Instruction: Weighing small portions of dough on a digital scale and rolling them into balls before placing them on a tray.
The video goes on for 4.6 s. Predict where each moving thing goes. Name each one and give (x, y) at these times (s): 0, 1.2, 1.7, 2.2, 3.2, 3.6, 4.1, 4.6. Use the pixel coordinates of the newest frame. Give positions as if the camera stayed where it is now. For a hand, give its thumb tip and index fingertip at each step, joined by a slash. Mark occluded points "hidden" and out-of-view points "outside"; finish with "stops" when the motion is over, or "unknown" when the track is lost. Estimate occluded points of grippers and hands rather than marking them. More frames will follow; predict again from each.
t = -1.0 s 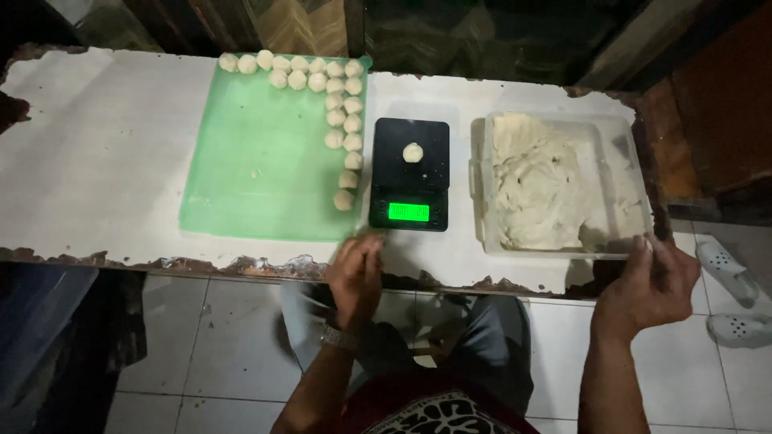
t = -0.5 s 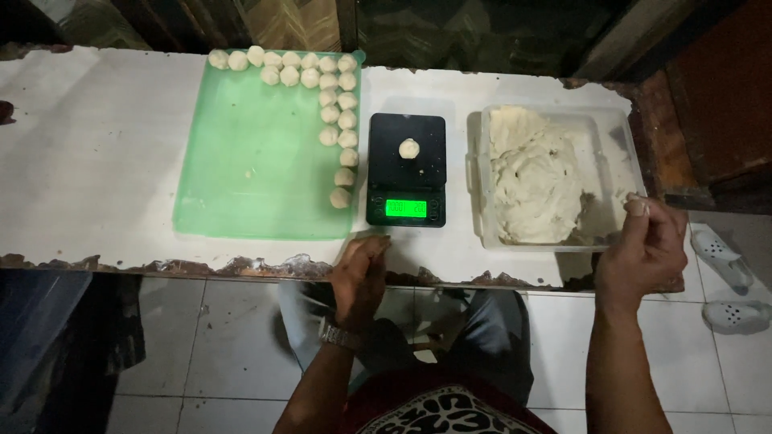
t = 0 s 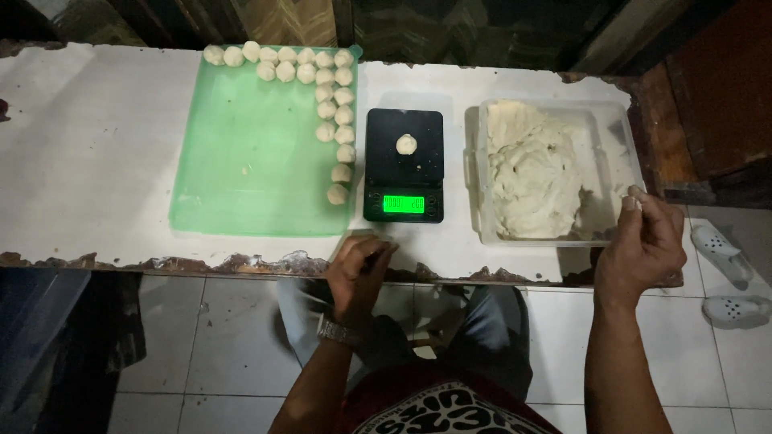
left hand: (393, 249)/(386, 244) (403, 137)/(403, 120) (475, 282)/(482, 254) (440, 268)/(467, 244) (455, 259)/(485, 240) (408, 267)/(416, 272) (465, 285)/(447, 257) (444, 292)/(460, 278)
right hand: (633, 200)/(636, 191) (546, 288)/(538, 293) (484, 266)/(460, 251) (441, 310)/(442, 266) (409, 326)/(407, 273) (414, 301)/(414, 271) (483, 291)/(488, 277) (427, 279)/(425, 251)

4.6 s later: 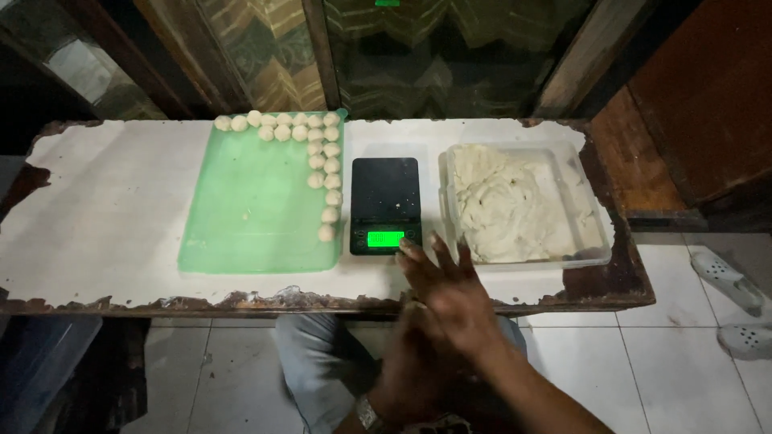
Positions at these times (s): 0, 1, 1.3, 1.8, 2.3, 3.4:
small dough ball: hidden (420, 315) (416, 310) (411, 301) (416, 301) (403, 287)
left hand: (424, 315)/(439, 301) (438, 317)/(431, 305) (416, 295)/(420, 279) (427, 306)/(421, 264) (421, 307)/(406, 264) (396, 297)/(389, 283)
right hand: (409, 304)/(404, 277) (436, 297)/(438, 260) (430, 310)/(428, 279) (414, 321)/(414, 285) (419, 318)/(420, 287) (411, 308)/(406, 270)

